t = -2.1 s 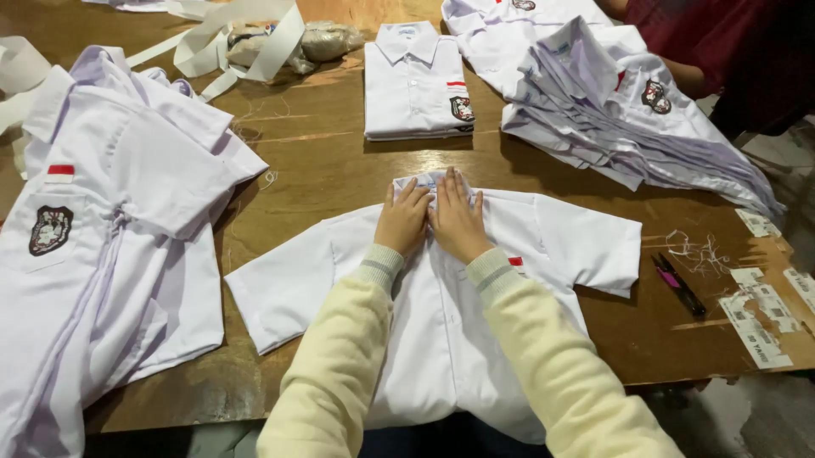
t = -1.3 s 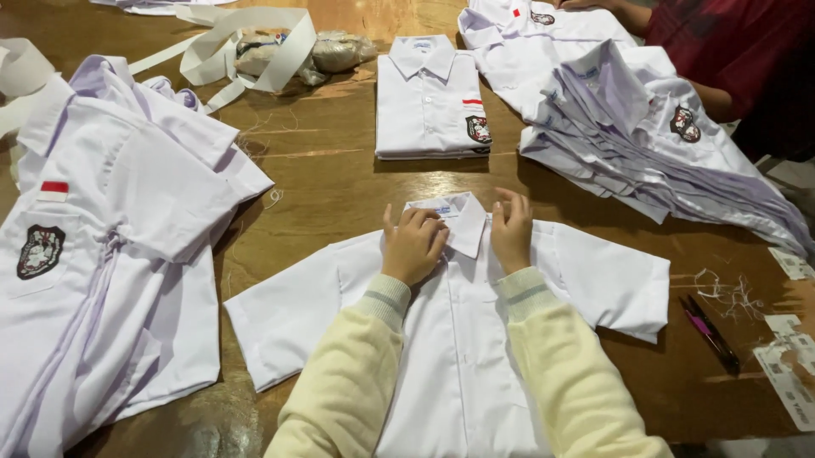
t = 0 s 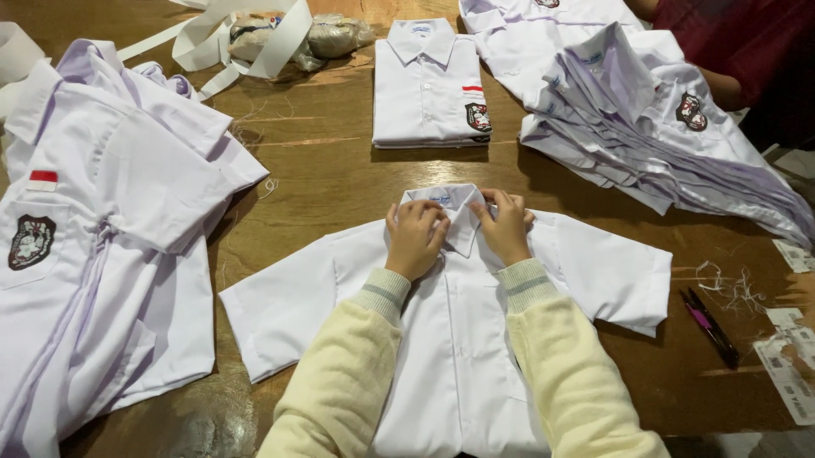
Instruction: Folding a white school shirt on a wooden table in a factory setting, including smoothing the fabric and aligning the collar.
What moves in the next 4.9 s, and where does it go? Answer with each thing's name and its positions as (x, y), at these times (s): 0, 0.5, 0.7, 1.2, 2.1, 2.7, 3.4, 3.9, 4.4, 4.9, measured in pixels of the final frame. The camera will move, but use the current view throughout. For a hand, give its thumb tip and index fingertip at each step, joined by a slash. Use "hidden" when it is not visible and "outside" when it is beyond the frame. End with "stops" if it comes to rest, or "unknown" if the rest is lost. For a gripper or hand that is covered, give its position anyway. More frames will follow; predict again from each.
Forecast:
left hand: (448, 220)/(443, 222) (397, 214)/(397, 208) (402, 213)/(404, 203) (408, 218)/(400, 208) (412, 199)/(398, 204) (439, 222)/(433, 199) (434, 215)/(434, 191) (436, 216)/(438, 188) (448, 211)/(435, 185) (410, 205)/(420, 189)
right hand: (471, 204)/(478, 194) (477, 200)/(489, 183) (428, 205)/(435, 197) (414, 195)/(425, 198) (466, 197)/(483, 195) (441, 220)/(458, 196) (448, 209)/(456, 183) (447, 211)/(448, 186) (450, 212)/(438, 188) (481, 200)/(492, 167)

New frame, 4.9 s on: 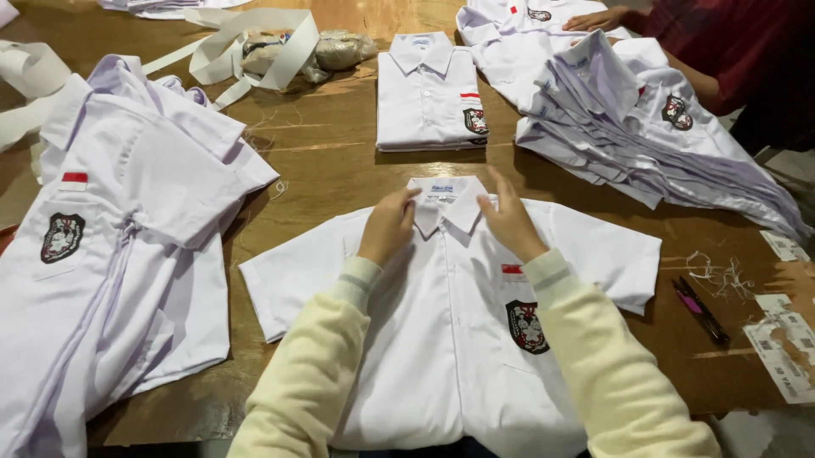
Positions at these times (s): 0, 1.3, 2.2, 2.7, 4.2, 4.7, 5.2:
left hand: (412, 204)/(421, 189) (442, 270)/(442, 254) (448, 261)/(444, 259) stops
right hand: (479, 197)/(489, 166) (457, 266)/(461, 266) (460, 259)/(459, 255) (460, 258)/(458, 253) (458, 254)/(460, 246) stops

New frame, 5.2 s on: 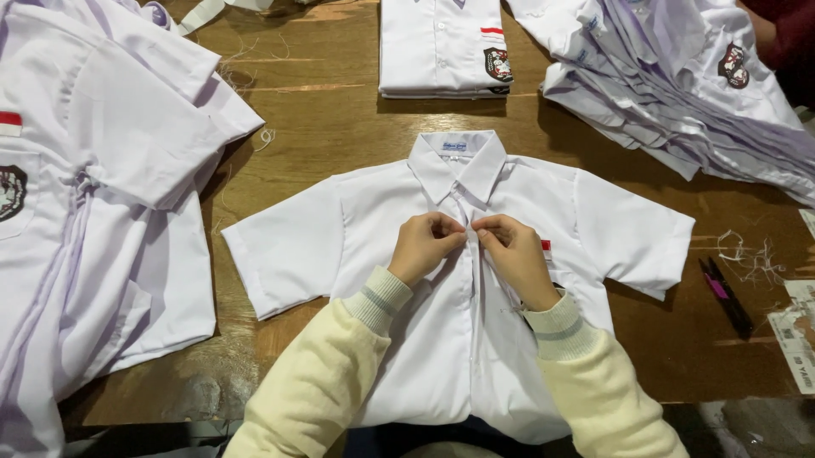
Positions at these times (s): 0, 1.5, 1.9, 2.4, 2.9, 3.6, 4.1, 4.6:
left hand: (460, 239)/(459, 233) (462, 234)/(455, 233) (461, 234)/(455, 234) (460, 235)/(455, 233) (458, 234)/(453, 233) (458, 234)/(442, 219) (462, 246)/(447, 228) (446, 232)/(441, 209)
right hand: (480, 232)/(473, 224) (465, 249)/(475, 235) (468, 250)/(475, 236) (466, 248)/(474, 239) (468, 247)/(471, 238) (471, 240)/(469, 236) (472, 238)/(470, 242) (470, 239)/(471, 214)

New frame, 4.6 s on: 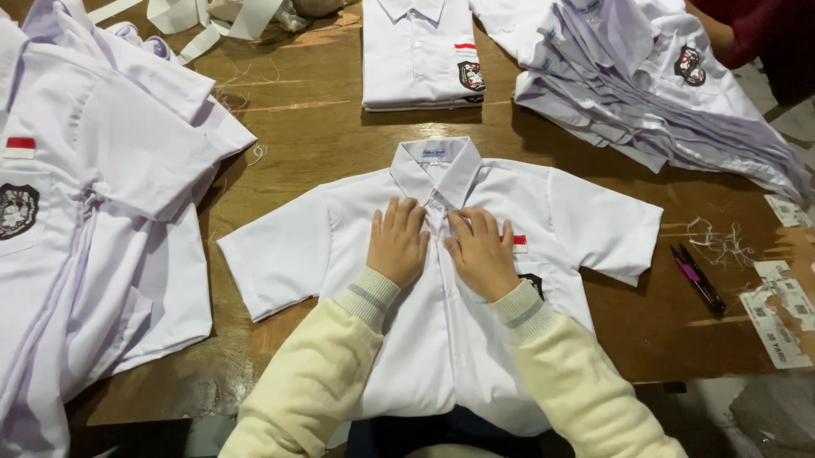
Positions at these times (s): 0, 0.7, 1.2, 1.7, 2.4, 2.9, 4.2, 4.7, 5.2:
white short-sleeved school shirt: (447, 288) (446, 294) (445, 295) (446, 296) (447, 298) (445, 298) (444, 231) (436, 228) (438, 236)
left hand: (427, 233)/(422, 212) (430, 221)/(438, 195) (442, 212)/(438, 190) (432, 212)/(433, 198) (433, 214)/(442, 215) (447, 230)/(448, 206) (346, 59)/(332, 68) (422, 165)/(423, 164) (431, 181)/(433, 155)
right hand: (449, 237)/(450, 214) (427, 314)/(435, 262) (436, 326)/(436, 277) (441, 332)/(436, 284) (466, 339)/(453, 331) (446, 373)/(440, 339) (539, 46)/(562, 52) (460, 149)/(462, 147) (427, 236)/(435, 203)

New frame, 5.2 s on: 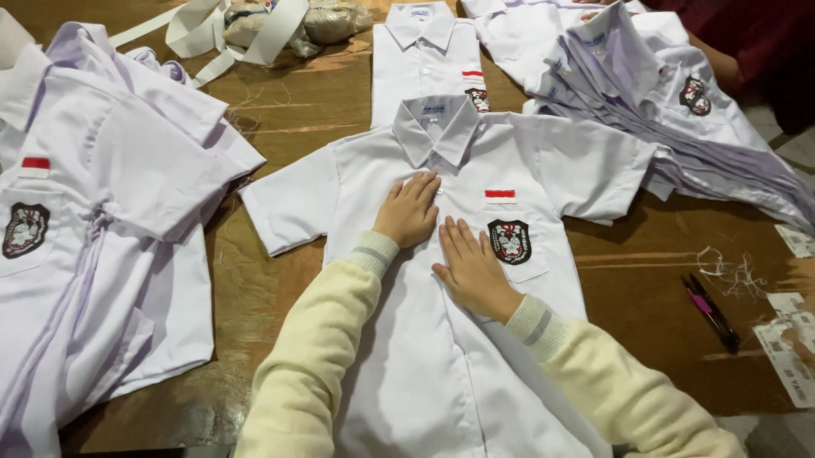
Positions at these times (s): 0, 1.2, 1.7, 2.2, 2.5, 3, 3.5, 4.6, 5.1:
left hand: (436, 207)/(439, 181) (439, 197)/(434, 171) (438, 197)/(433, 172) (437, 192)/(439, 174) (436, 191)/(440, 170) (432, 191)/(438, 168) (442, 196)/(439, 168) (447, 267)/(435, 216) (438, 243)/(431, 240)
right hand: (432, 264)/(440, 230) outside/(519, 432) outside (488, 448)/(470, 442) (482, 444)/(446, 444) outside (475, 456)/outside (441, 241)/(452, 241) (452, 239)/(453, 238)

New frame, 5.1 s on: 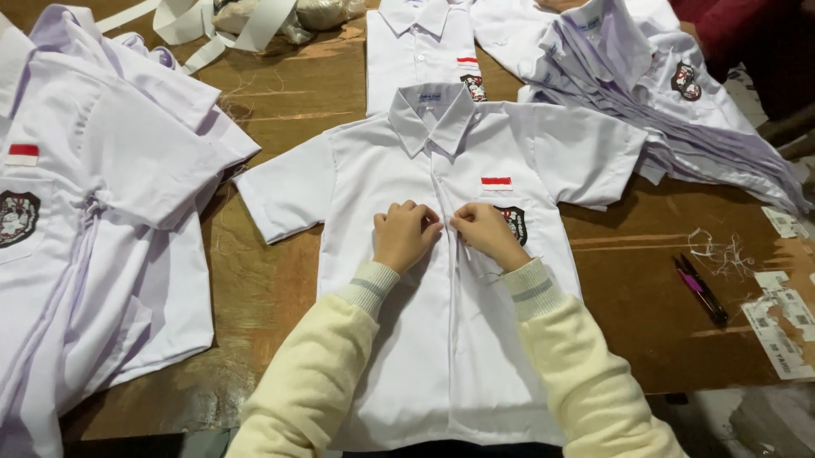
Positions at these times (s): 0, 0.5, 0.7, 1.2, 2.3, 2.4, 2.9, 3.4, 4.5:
right hand: (453, 223)/(455, 223) (452, 221)/(454, 220) (455, 219)/(454, 217) (451, 217)/(450, 214) (450, 218)/(462, 203) (450, 217)/(463, 201) (450, 218)/(462, 203) (447, 224)/(460, 200) (441, 227)/(455, 207)

